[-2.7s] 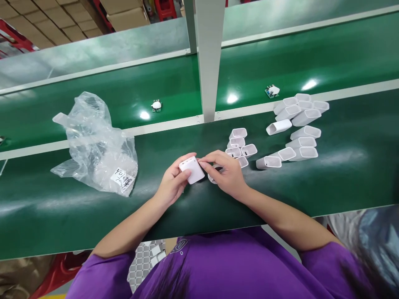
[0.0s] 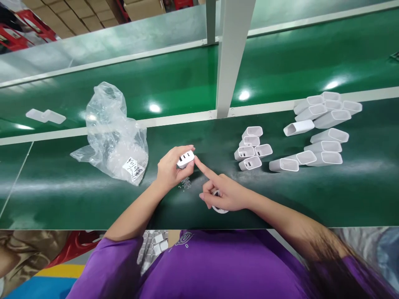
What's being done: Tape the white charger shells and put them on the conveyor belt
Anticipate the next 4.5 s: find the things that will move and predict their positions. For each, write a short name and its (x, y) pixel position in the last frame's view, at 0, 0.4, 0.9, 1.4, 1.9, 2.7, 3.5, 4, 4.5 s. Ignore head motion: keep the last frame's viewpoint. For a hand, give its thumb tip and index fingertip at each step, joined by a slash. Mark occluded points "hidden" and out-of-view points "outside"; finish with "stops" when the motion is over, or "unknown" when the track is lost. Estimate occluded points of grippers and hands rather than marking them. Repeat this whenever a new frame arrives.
white charger shell: (185, 159) (185, 161) (183, 162) (190, 169) (198, 173) (202, 174) (198, 169) (169, 127) (178, 99)
white tape roll: (219, 202) (222, 204) (223, 192) (216, 168) (217, 175) (218, 175) (222, 166) (206, 173) (205, 174)
left hand: (192, 158)/(194, 148) (192, 160)/(195, 152) (192, 159)/(192, 152) (200, 170)/(201, 161) (205, 172)/(207, 165) (206, 173)/(208, 166) (204, 162)/(202, 158) (174, 126)/(165, 114) (184, 102)/(176, 94)
right hand: (201, 196)/(193, 156) (204, 200)/(192, 160) (208, 173)/(197, 157) (211, 161)/(210, 162) (212, 171)/(208, 168) (213, 170)/(210, 169) (218, 155)/(214, 157) (201, 167)/(200, 168) (199, 169)/(196, 171)

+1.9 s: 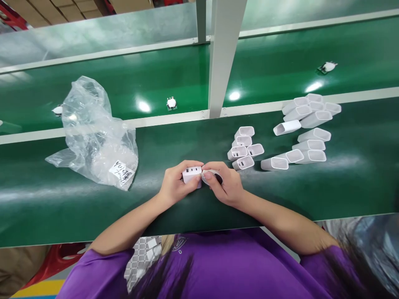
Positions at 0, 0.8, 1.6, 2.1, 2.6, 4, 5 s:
white charger shell: (192, 175) (194, 176) (195, 175) (160, 128) (170, 97) (55, 111) (55, 111)
white charger shell: (237, 153) (237, 153) (237, 153) (237, 153) (237, 153) (205, 143) (181, 141)
white tape roll: (211, 177) (212, 176) (216, 167) (200, 174) (199, 176) hidden hidden
left hand: (199, 173)/(201, 166) (200, 175)/(202, 167) (197, 163)/(195, 160) (165, 126)/(156, 113) (175, 102)/(166, 93) (198, 141)/(201, 142) (173, 145)/(184, 133)
right hand: (206, 173)/(201, 169) (207, 171)/(204, 170) (212, 156)/(207, 158) (195, 168)/(193, 170) (193, 171)/(190, 173) (181, 173)/(179, 170) (202, 166)/(198, 166)

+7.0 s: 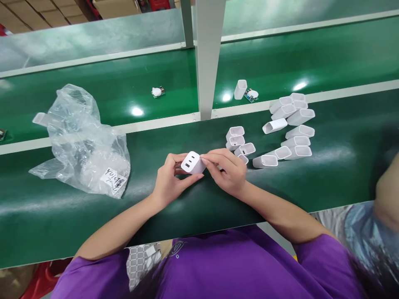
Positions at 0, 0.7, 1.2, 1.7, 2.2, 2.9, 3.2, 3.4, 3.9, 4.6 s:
white charger shell: (193, 164) (191, 165) (189, 169) (187, 166) (183, 157) (187, 170) stops
white tape roll: hidden hidden hidden (213, 183) (222, 166) (210, 167) stops
left hand: (204, 176)/(188, 161) (204, 175)/(186, 165) (204, 178)/(187, 168) (202, 176)/(188, 165) (185, 155)/(177, 153) (196, 170)/(182, 165) stops
right hand: (206, 159)/(199, 159) (204, 165)/(195, 159) (203, 168)/(194, 161) (203, 165)/(193, 162) (214, 137)/(206, 143) (206, 161)/(205, 158) (209, 165)/(204, 162) (208, 166)/(204, 163) stops

